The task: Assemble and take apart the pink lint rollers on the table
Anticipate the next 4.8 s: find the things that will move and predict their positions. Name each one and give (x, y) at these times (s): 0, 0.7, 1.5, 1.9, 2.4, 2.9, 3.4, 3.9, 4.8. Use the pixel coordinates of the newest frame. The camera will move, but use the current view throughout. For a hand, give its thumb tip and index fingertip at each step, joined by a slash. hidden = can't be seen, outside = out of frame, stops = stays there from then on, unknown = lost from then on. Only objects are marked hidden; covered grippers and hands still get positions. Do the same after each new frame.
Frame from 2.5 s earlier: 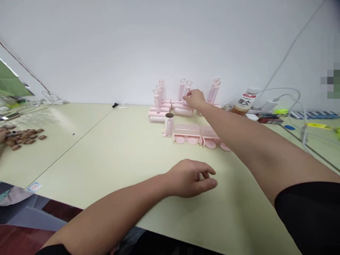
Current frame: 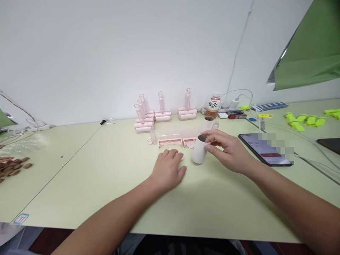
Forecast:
white adhesive roll: (200, 149) (200, 157) (199, 167) (200, 167) (198, 165) (206, 162) (206, 158) (205, 152) (198, 153)
round pink end cap: hidden (181, 161) (188, 161) (189, 162) (189, 161) (197, 149) (207, 141) hidden hidden
round pink end cap: (163, 145) (163, 145) (163, 145) (163, 145) (163, 145) (163, 145) (182, 158) (172, 150) (171, 161)
left hand: (183, 167)/(182, 157) (175, 162)/(176, 161) (192, 167)/(189, 157) (193, 168)/(189, 157) (194, 175)/(189, 149) (184, 164)/(184, 146) (184, 161)/(185, 153) (173, 143)/(176, 145) (173, 144)/(176, 153)
right hand: (207, 145)/(206, 148) (204, 155)/(205, 157) (193, 176)/(186, 158) (194, 176)/(190, 153) (194, 173)/(190, 151) (199, 158)/(193, 144) (204, 148)/(206, 142) (207, 142)/(207, 135) (205, 150)/(202, 141)

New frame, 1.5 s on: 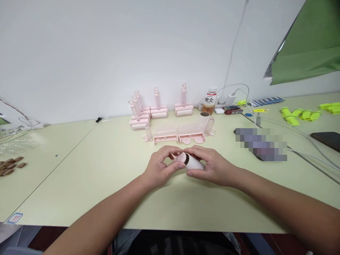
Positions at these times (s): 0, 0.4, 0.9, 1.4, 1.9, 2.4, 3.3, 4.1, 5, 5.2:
white adhesive roll: (193, 163) (194, 163) (191, 162) (199, 158) (200, 154) (199, 148) (192, 149) (182, 156) (190, 149) (189, 151)
round pink end cap: (181, 158) (182, 159) (183, 157) (191, 145) (201, 137) hidden hidden hidden hidden hidden
round pink end cap: (158, 142) (158, 142) (158, 142) (158, 142) (177, 155) (167, 147) (166, 157) (166, 159) (183, 159) (190, 166)
left hand: (185, 163)/(183, 153) (186, 164)/(183, 154) (188, 171)/(182, 146) (179, 161)/(179, 143) (179, 158)/(181, 149) (167, 140)/(171, 142) (168, 141)/(171, 150) (164, 140)/(180, 152) (185, 159)/(182, 160) (191, 169)/(183, 166)
right hand: (187, 172)/(181, 155) (188, 172)/(185, 150) (188, 169)/(185, 147) (193, 154)/(187, 141) (198, 145)/(200, 139) (202, 138)/(202, 131) (199, 146)/(197, 137) (190, 160)/(189, 151) (192, 146)/(194, 139) (188, 153)/(188, 140)

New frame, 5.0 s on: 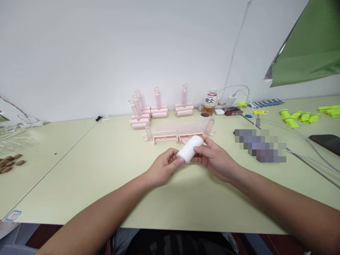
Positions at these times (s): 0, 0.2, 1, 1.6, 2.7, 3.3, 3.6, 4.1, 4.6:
white adhesive roll: (190, 149) (188, 152) (195, 145) (194, 147) (192, 148) (184, 155) (183, 158) (187, 157) (186, 163)
round pink end cap: (183, 159) (189, 166) hidden hidden hidden hidden hidden hidden hidden
pink roller housing: (166, 139) (166, 139) (166, 139) (167, 139) (165, 159) (171, 161) (173, 161) (179, 164) (184, 175)
left hand: (185, 159)/(182, 160) (190, 169)/(182, 166) (157, 148)/(158, 147) (160, 148)/(158, 144) (172, 153)/(170, 148) (170, 142)/(173, 140) (173, 141)/(173, 140) (175, 153)/(179, 142) (169, 163)/(177, 163)
right hand: (192, 146)/(194, 140) (188, 153)/(188, 140) (192, 150)/(197, 130) (191, 152)/(196, 132) (191, 148)/(192, 139) (183, 155)/(185, 143) (181, 163)/(184, 142) (187, 170)/(183, 138) (194, 178)/(176, 149)

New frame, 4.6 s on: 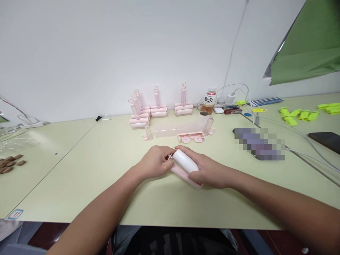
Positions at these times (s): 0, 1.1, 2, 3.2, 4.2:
white adhesive roll: (185, 161) (187, 162) (189, 152) (186, 148) (186, 148)
pink roller housing: (183, 174) (185, 175) (188, 160) (187, 156) (187, 156)
clear pink handle tube: (148, 132) (148, 132) (149, 132) (196, 150) (197, 171)
pink heart-loop handle cap: (145, 137) (145, 137) hidden (167, 155) (174, 167)
left hand: (168, 162)/(177, 162) (190, 169)/(184, 153) (154, 135)/(149, 132) (174, 142)/(169, 149) (173, 148)/(171, 156)
right hand: (193, 176)/(175, 147) (187, 172)/(172, 148) (191, 158)/(183, 146) (194, 155)/(191, 148) (189, 177)/(178, 170)

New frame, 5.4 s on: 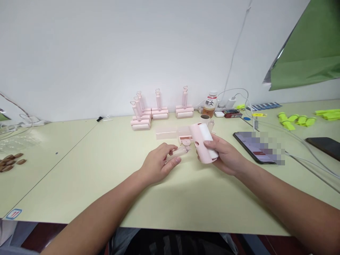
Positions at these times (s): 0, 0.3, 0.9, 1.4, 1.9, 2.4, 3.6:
white adhesive roll: (208, 140) (207, 146) (206, 149) (201, 151) (199, 152) hidden (175, 147)
pink roller housing: (200, 144) (198, 149) (196, 152) (193, 155) (191, 156) (200, 136) (179, 153)
clear pink handle tube: (178, 152) (179, 153) (181, 154) (179, 157) (179, 159) (193, 161) (195, 171)
pink heart-loop handle cap: hidden hidden hidden hidden hidden (191, 173) (209, 185)
translucent roller cover: (166, 133) (166, 133) (166, 133) (166, 133) (166, 133) (166, 133) (173, 144)
left hand: (177, 158)/(177, 151) (178, 159)/(179, 151) (180, 160)/(180, 152) (179, 162)/(179, 154) (181, 163)/(180, 156) (189, 153)/(188, 156) (175, 153)/(176, 144)
right hand: (201, 141)/(196, 136) (200, 149)/(196, 139) (197, 152)/(192, 139) (194, 153)/(191, 141) (193, 151)/(189, 141) (193, 149)/(187, 149) (183, 166)/(180, 164)

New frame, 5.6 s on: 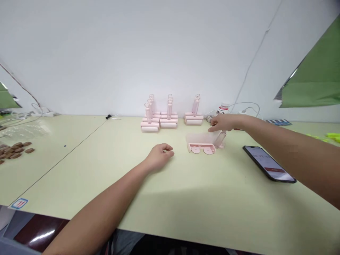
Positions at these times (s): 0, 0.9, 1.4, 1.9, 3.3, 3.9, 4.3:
white adhesive roll: (217, 132) (177, 150) (180, 152) (181, 153) (178, 152) (179, 153) (181, 154)
left hand: (174, 153)/(173, 152) (184, 150)/(176, 145) (185, 158)/(179, 150) (185, 159)/(181, 150) (183, 156)/(177, 149) (185, 157)/(177, 151) (186, 158)/(179, 152)
right hand: (209, 130)/(215, 126) (222, 137)/(223, 135) (220, 142)/(220, 134) (216, 140)/(217, 139) (226, 137)/(224, 132) (208, 158)/(205, 155) (207, 161)/(207, 159)

